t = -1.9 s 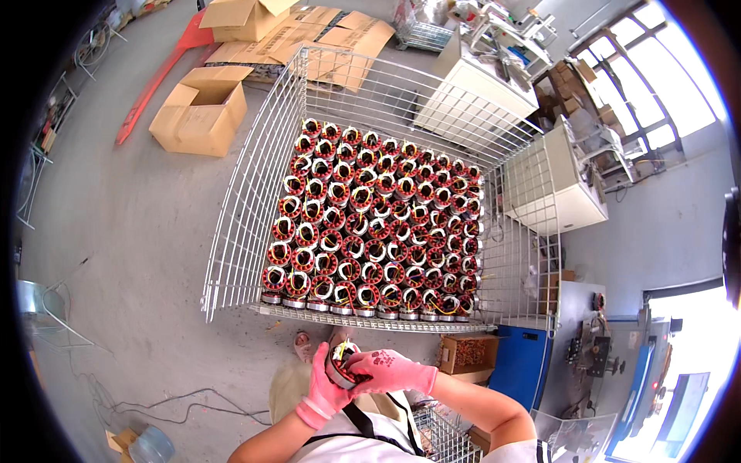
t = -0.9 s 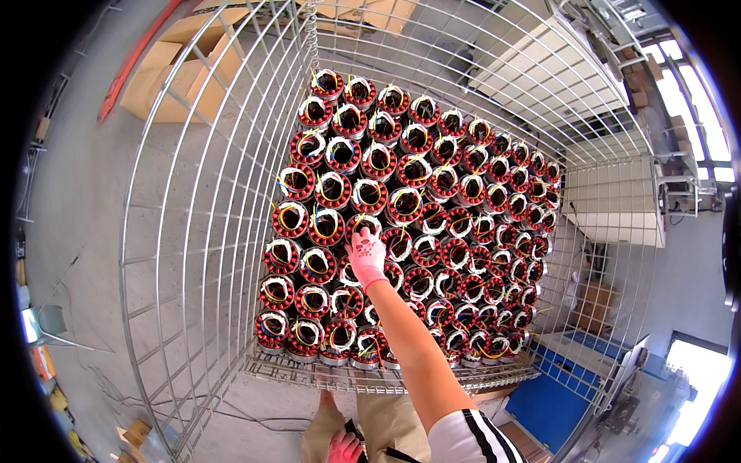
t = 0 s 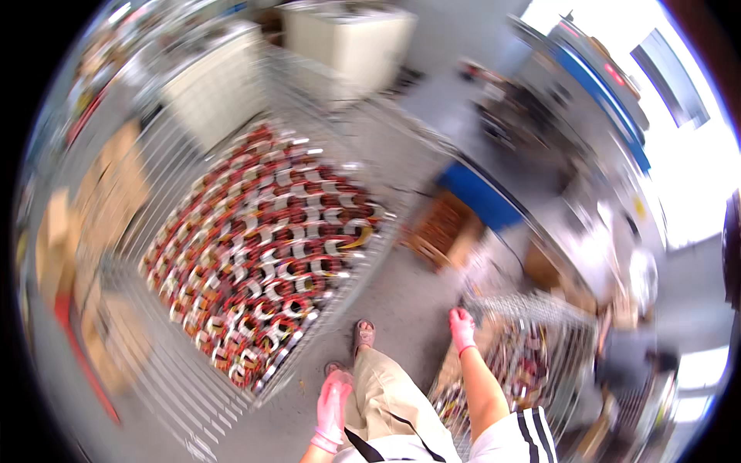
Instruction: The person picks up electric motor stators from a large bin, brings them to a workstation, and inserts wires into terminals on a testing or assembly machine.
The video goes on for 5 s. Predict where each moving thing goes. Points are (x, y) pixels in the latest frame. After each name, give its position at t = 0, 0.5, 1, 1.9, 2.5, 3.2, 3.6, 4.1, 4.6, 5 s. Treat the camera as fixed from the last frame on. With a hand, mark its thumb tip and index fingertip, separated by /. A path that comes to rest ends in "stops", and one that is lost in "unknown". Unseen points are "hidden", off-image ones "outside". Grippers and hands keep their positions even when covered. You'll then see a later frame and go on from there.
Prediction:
red-wound motor stator with wires: hidden hidden (539, 370) (561, 353) (567, 305) (597, 252) (567, 176) (523, 103) (516, 91) (514, 95)
left hand: (333, 385)/(336, 372) (503, 331)/(502, 306) (519, 307)/(525, 284) (536, 331)/(528, 340) (538, 289)/(532, 272) (428, 108)/(435, 122) (534, 148)/(520, 141) (472, 89)/(469, 89) (479, 117)/(480, 111) (486, 142)/(489, 127)
right hand: (451, 311)/(451, 314) (499, 399)/(495, 399) (533, 377)/(532, 372) (542, 353)/(549, 343) (542, 304)/(537, 278) (580, 248)/(572, 244) (551, 180)/(549, 181) (507, 119)/(513, 118) (510, 104)/(515, 102) (495, 116)/(492, 121)

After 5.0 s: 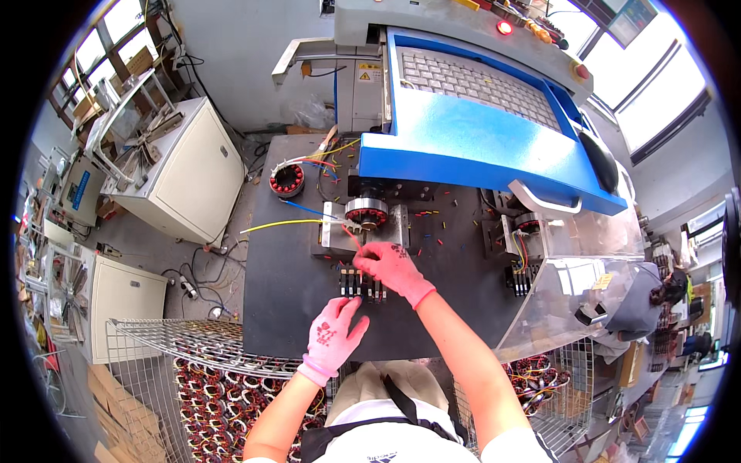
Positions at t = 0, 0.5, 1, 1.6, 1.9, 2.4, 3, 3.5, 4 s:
clear sliding safety cover with yellow label: (575, 289) (575, 289) (575, 289) (575, 289) (575, 289) (575, 289) (575, 289) (575, 289) (540, 271)
left hand: (365, 322)/(358, 296) (361, 324)/(359, 300) (301, 227)/(335, 218) (361, 328)/(351, 299) (359, 320)/(349, 295) (337, 305)/(342, 291) (353, 326)/(346, 299) (336, 315)/(312, 289) (343, 318)/(329, 301)
right hand: (358, 262)/(360, 263) (357, 264)/(363, 259) (350, 232)/(339, 252) (357, 260)/(362, 258) (356, 263)/(360, 258) (325, 262)/(324, 272) (350, 264)/(358, 260) (347, 280)/(349, 265) (608, 314)/(612, 315)

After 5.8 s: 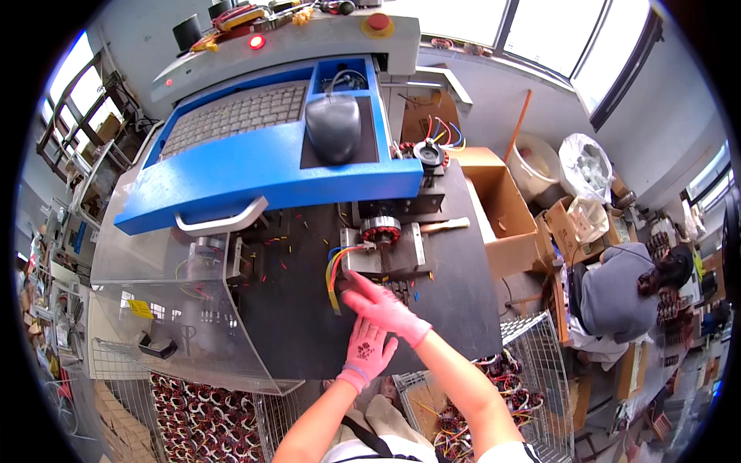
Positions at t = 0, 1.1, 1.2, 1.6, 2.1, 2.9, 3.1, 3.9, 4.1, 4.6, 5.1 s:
red-wound motor stator with wires: (380, 230) outside outside outside outside outside outside outside hidden hidden hidden
left hand: (395, 343)/(385, 316) (291, 461)/(328, 444) outside/(308, 459) outside outside outside outside outside outside (395, 438)/(382, 414) (413, 409)/(403, 386)
right hand: (347, 301)/(348, 275) (316, 431)/(303, 421) (290, 458)/(282, 447) outside outside outside/(231, 461) (233, 462)/(233, 460) (275, 450)/(278, 443) (351, 423)/(358, 420) (482, 435)/(480, 434) (537, 390)/(539, 389)

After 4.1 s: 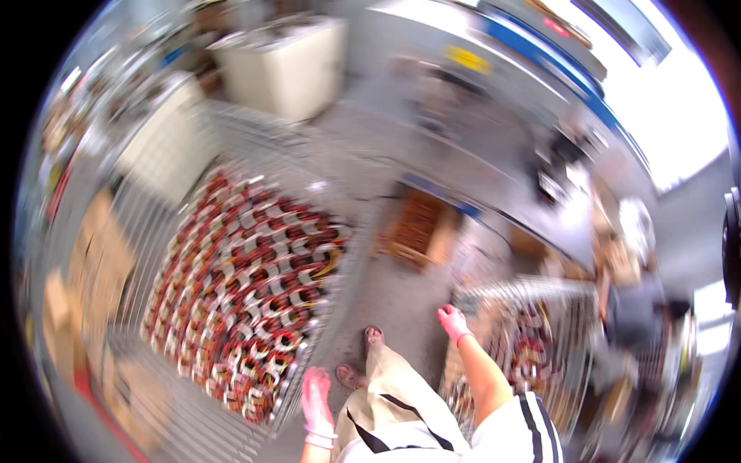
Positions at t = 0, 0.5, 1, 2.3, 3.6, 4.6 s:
red-wound motor stator with wires: hidden hidden (544, 370) (521, 279) (567, 170) (560, 155)
left hand: (311, 380)/(312, 369) (500, 321)/(499, 292) (498, 315)/(499, 289) (517, 243)/(514, 259) (544, 179)/(540, 173) (543, 219)/(544, 200)
right hand: (438, 310)/(440, 313) (515, 382)/(511, 383) (555, 369)/(554, 372) (519, 274)/(516, 260) (559, 172)/(564, 163) (555, 176)/(553, 178)

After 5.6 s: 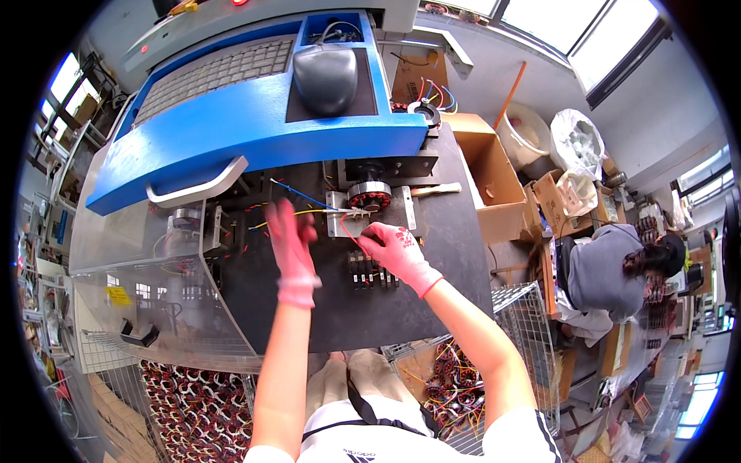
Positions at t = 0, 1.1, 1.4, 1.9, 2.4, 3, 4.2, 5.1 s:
clear sliding safety cover with yellow label: (156, 295) (156, 295) (156, 295) (156, 295) (156, 295) (156, 295) (220, 256) (382, 298)
left hand: (281, 204)/(285, 197) (370, 313)/(365, 290) (348, 278)/(341, 270) (358, 299)/(357, 285) (366, 314)/(360, 286) (365, 334)/(355, 308) (349, 382)/(360, 366) (222, 343)/(209, 325)
right hand: (359, 243)/(365, 242) (363, 250)/(369, 244) (365, 251)/(371, 245) (335, 244)/(339, 252) (361, 255)/(368, 248) (371, 231)/(378, 219) (276, 357)/(277, 349) (551, 306)/(550, 303)

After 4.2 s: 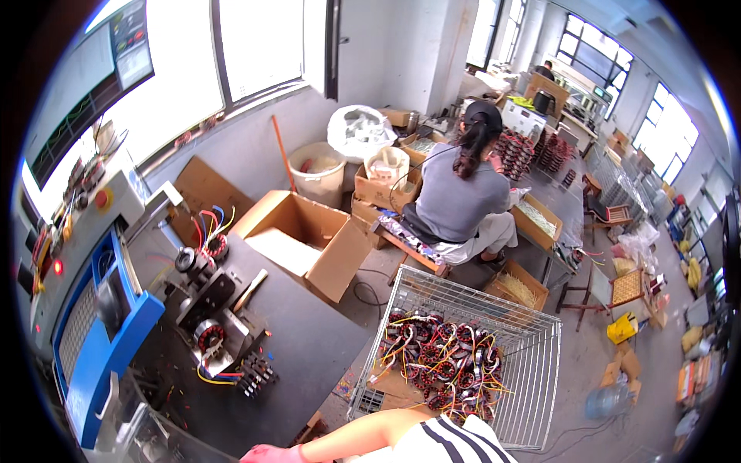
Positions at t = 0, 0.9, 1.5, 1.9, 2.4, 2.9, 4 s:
red-wound motor stator with wires: (142, 433) (142, 433) (142, 433) (145, 434) outside outside outside
clear sliding safety cover with yellow label: (156, 438) (238, 398) stops
left hand: (324, 462)/(317, 446) outside outside outside outside outside outside
right hand: outside (383, 285)/(385, 282) (158, 456)/(157, 444) (153, 438)/(142, 423) outside outside outside

